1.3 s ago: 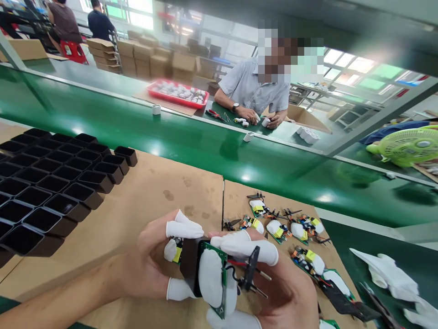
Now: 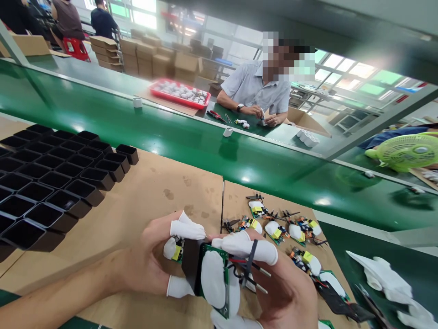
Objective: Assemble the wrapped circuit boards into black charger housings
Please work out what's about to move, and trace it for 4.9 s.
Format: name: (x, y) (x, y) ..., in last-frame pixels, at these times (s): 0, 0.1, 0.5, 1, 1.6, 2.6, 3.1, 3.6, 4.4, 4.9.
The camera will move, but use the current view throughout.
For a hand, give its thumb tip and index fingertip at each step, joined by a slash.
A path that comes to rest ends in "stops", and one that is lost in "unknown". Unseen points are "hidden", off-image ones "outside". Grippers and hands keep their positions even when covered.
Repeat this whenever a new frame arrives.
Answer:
wrapped circuit board with black plug cap: (218, 280) (217, 279) (215, 277) (213, 276) (214, 275) (218, 280) (216, 279) (214, 277) (210, 274) (209, 270)
left hand: (197, 291)/(208, 240) (200, 292)/(209, 241) (199, 289)/(207, 242) (199, 287)/(207, 243) (201, 301)/(208, 243) (198, 307)/(206, 250) (199, 307)/(205, 249) (200, 305)/(203, 250) (197, 301)/(204, 248) (200, 305)/(204, 245)
right hand: (208, 313)/(225, 249) (210, 310)/(229, 246) (209, 302)/(224, 250) (207, 299)/(220, 245) (211, 297)/(224, 247) (204, 324)/(223, 251) (203, 308)/(219, 262) unknown

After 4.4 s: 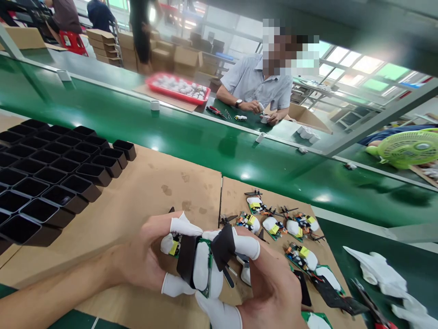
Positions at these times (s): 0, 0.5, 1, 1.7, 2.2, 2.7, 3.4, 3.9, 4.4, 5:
black charger housing: (187, 260) (187, 259) (187, 256) (191, 260) (189, 260) (189, 254) (183, 234) outside outside outside
wrapped circuit board with black plug cap: (206, 268) (205, 264) (201, 261) (199, 263) (197, 263) (198, 254) (196, 233) (228, 256) (171, 314) outside
black tweezers: (227, 275) (227, 275) (227, 275) (227, 275) (227, 275) (227, 275) (227, 275) (227, 275) (227, 275) (211, 258)
left hand: (193, 294)/(200, 243) (195, 298)/(200, 240) (193, 299)/(198, 241) (189, 269)/(202, 236) (189, 271)/(202, 236) (186, 263)/(202, 232) (198, 261)/(189, 213) outside unknown
right hand: (200, 282)/(213, 248) (195, 283)/(218, 236) (181, 289)/(199, 232) (202, 253)/(205, 224) (196, 267)/(202, 225) (181, 269)/(196, 227) unknown

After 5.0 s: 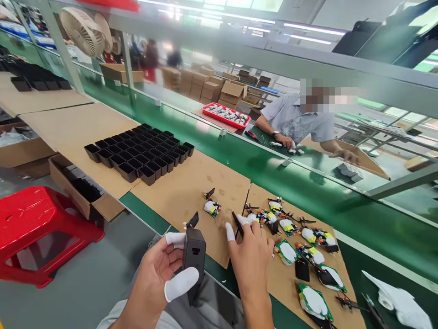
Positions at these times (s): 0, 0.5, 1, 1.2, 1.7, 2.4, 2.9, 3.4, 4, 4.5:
black charger housing: (194, 260) (170, 236) (190, 255) (197, 264) (195, 270) (189, 274) (190, 271) (192, 280) (190, 278) (187, 280)
wrapped circuit board with black plug cap: (192, 222) (170, 208) (185, 226) (189, 228) (185, 233) (181, 237) (190, 241) (192, 244) (184, 238) (181, 239)
black tweezers: (238, 226) (235, 233) (234, 288) (243, 302) (228, 306) (216, 319) (230, 317) (231, 320) (223, 317) (220, 318)
left hand: (198, 267)/(189, 240) (172, 244)/(169, 224) (196, 269)/(185, 240) (200, 280)/(186, 246) (195, 278)/(188, 255) (185, 291)/(182, 262) (189, 288)/(185, 254) (191, 296)/(184, 257) (183, 284)/(184, 262) (182, 291)/(183, 261)
right hand: (232, 225)/(233, 223) (227, 228)/(228, 232) (216, 274)/(213, 258) (224, 285)/(218, 266) (213, 282)/(201, 265) (194, 295)/(192, 319) (217, 292)/(201, 284) (217, 299)/(207, 312) (205, 291)/(193, 307) (201, 293)/(192, 313)

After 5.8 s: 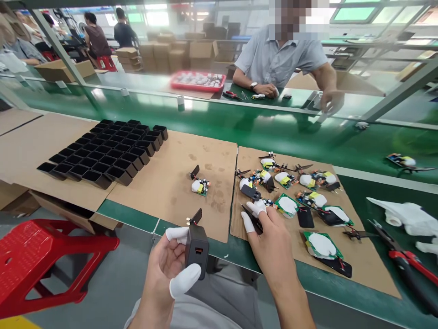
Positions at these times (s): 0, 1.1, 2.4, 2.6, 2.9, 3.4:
black charger housing: (196, 251) (197, 220) (197, 222) (197, 221) (201, 217) (201, 216)
wrapped circuit board with black plug cap: (196, 218) (202, 219) (202, 214) (202, 213) (205, 210) (204, 209)
left hand: (198, 260)/(186, 230) (203, 231)/(199, 208) (194, 232)/(199, 219) (192, 232)/(198, 220) (196, 225)/(199, 215) (204, 218)/(198, 219)
right hand: (246, 212)/(246, 208) (211, 206)/(211, 191) (205, 230)/(196, 223) (205, 231)/(199, 229) (207, 235)/(200, 227) (208, 218)/(203, 213)

